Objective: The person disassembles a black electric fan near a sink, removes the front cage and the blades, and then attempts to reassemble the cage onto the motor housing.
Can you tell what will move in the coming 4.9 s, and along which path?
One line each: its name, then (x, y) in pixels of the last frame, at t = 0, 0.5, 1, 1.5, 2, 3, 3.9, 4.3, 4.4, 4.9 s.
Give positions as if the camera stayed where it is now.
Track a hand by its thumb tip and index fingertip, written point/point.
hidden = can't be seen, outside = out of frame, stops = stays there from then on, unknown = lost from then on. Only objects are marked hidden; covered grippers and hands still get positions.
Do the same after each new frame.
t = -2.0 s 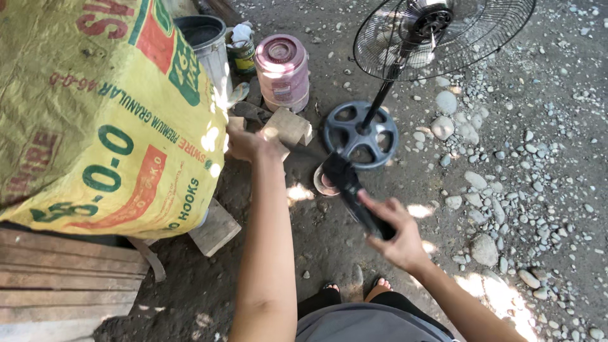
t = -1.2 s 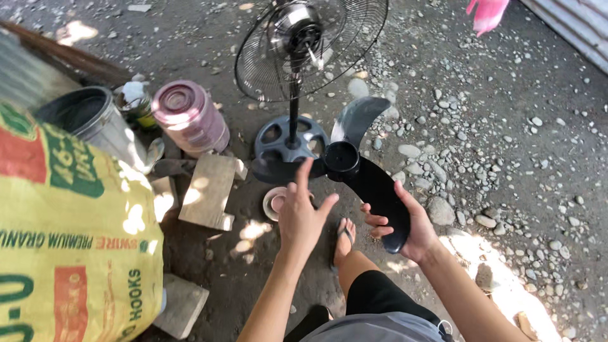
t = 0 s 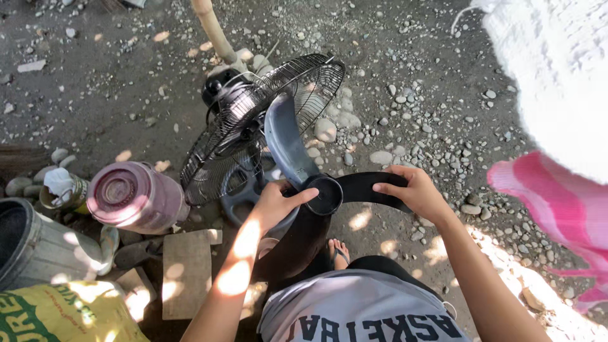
black three-blade fan propeller: (322, 195) (370, 195) outside outside outside (309, 133) (288, 116) stops
black round blade lock cap: (288, 191) (362, 198) (505, 212) outside (525, 236) (187, 67) (229, 62) hidden hidden hidden
off-white towel: (556, 81) (556, 81) outside hidden hidden hidden hidden hidden hidden hidden
pink striped cloth: (556, 209) (556, 209) (587, 100) hidden hidden hidden hidden hidden hidden hidden
left hand: (314, 194)/(308, 191) (353, 171)/(346, 189) outside/(524, 9) outside (576, 282)/(533, 259) (208, 62)/(208, 53) (244, 65)/(240, 44) (253, 68)/(242, 46) (254, 71)/(239, 43) (254, 76)/(241, 49)
right hand: (376, 189)/(378, 184) (416, 225)/(451, 150) unknown

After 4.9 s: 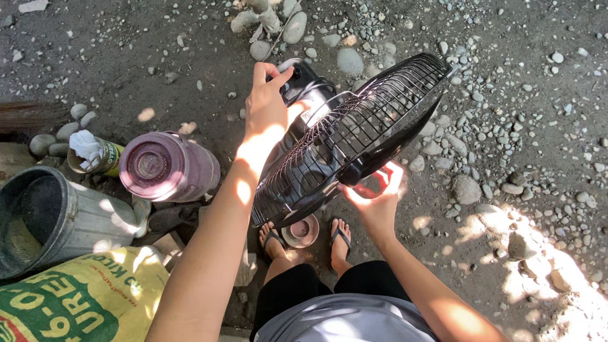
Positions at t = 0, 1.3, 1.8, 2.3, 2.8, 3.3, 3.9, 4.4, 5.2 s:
black three-blade fan propeller: (352, 170) (350, 157) (350, 152) stops
black round blade lock cap: hidden hidden (260, 99) (361, 252) (463, 298) (521, 330) (480, 337) (475, 329) (471, 316)
left hand: (309, 106)/(291, 69) (313, 115)/(294, 76) (291, 90)/(270, 57) (324, 189)/(407, 194) (436, 242)/(496, 232) (493, 309)/(463, 314) (479, 270)/(469, 326) (477, 269)/(472, 319) (477, 262)/(465, 302)
right hand: (341, 187)/(375, 163) (338, 180)/(365, 158) (353, 183)/(388, 143) (416, 251)/(439, 214) (447, 318)/(492, 289) outside/(557, 335) outside outside/(519, 340) (462, 337)/(507, 313)

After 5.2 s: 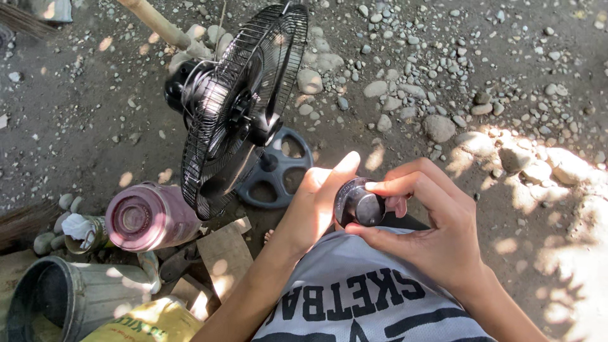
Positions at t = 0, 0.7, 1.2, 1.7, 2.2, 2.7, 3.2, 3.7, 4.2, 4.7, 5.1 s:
black three-blade fan propeller: (264, 128) (264, 128) (273, 131) stops
black round blade lock cap: (359, 204) (289, 146) (287, 135) stops
left hand: (348, 160)/(362, 199) (273, 172)/(261, 146) (273, 132)/(262, 119) (284, 140)/(265, 121) (284, 141)/(264, 121) (290, 150)/(263, 121) (289, 148)/(263, 120) (287, 150)/(262, 121) (283, 141)/(266, 116) (282, 140)/(268, 120) (283, 141)/(269, 120)
right hand: (354, 223)/(373, 185) (285, 157)/(297, 141) (287, 144)/(292, 132) (284, 147)/(293, 132) (298, 138)/(293, 137) (306, 134)/(302, 128) (326, 126)/(305, 134) (329, 123)/(307, 127) (298, 128)/(290, 143) (299, 139)/(298, 138) (302, 135)/(294, 146)

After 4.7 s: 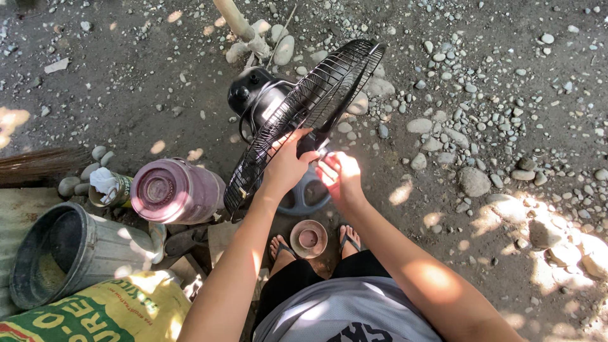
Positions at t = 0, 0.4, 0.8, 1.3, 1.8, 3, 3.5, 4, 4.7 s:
black round blade lock cap: (323, 150) (323, 150) (323, 151) (320, 151) (321, 150) (322, 159) stops
left hand: (317, 154)/(308, 131) (317, 154)/(309, 131) (316, 155)/(309, 132) (314, 158)/(307, 136) (313, 157)/(306, 137) (314, 164)/(307, 142) (317, 162)/(312, 146) stops
right hand: (332, 155)/(331, 154) (336, 152)/(325, 160) (333, 150)/(320, 159) (331, 152)/(322, 153) (323, 159)/(326, 150) (331, 162)/(326, 161) (320, 173)/(326, 162) (336, 160)/(328, 164) (330, 166)/(329, 159)

